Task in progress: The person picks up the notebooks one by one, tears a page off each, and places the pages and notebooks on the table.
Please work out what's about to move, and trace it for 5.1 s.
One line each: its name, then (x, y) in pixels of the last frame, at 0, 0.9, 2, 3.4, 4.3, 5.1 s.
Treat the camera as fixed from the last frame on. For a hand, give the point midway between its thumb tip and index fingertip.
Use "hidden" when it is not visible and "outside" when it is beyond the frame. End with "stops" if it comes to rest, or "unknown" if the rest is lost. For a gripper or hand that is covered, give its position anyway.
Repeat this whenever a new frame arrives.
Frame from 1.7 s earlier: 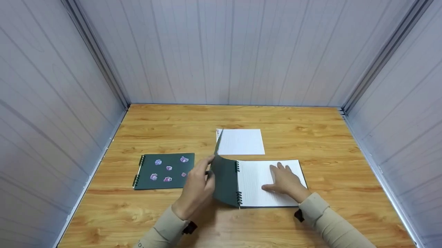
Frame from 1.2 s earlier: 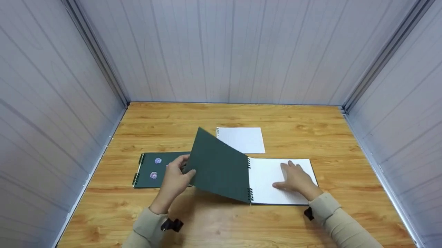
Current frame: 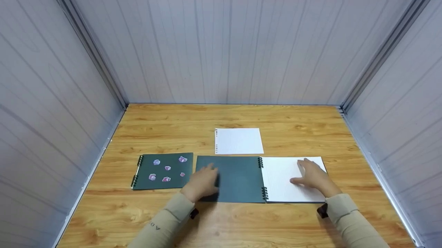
large white notebook page: hidden (295, 179) (299, 179) (298, 182) (316, 198) (316, 158)
left hand: (215, 180) (235, 180) stops
right hand: (292, 170) (304, 168) (315, 162) (323, 186) (340, 192) (347, 152)

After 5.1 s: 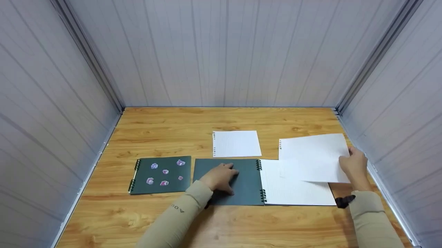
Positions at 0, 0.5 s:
large white notebook page: (313, 159) (307, 136)
right hand: (343, 153) (337, 128)

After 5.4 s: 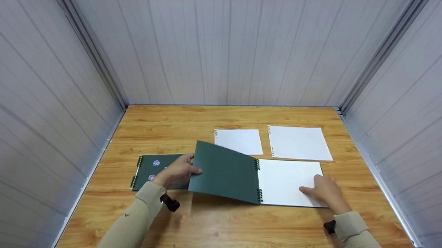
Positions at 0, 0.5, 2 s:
large green spiral notebook: (260, 180) (265, 180) (284, 181)
left hand: (201, 163) (218, 155) (262, 196)
right hand: (306, 187) (300, 186) (311, 171)

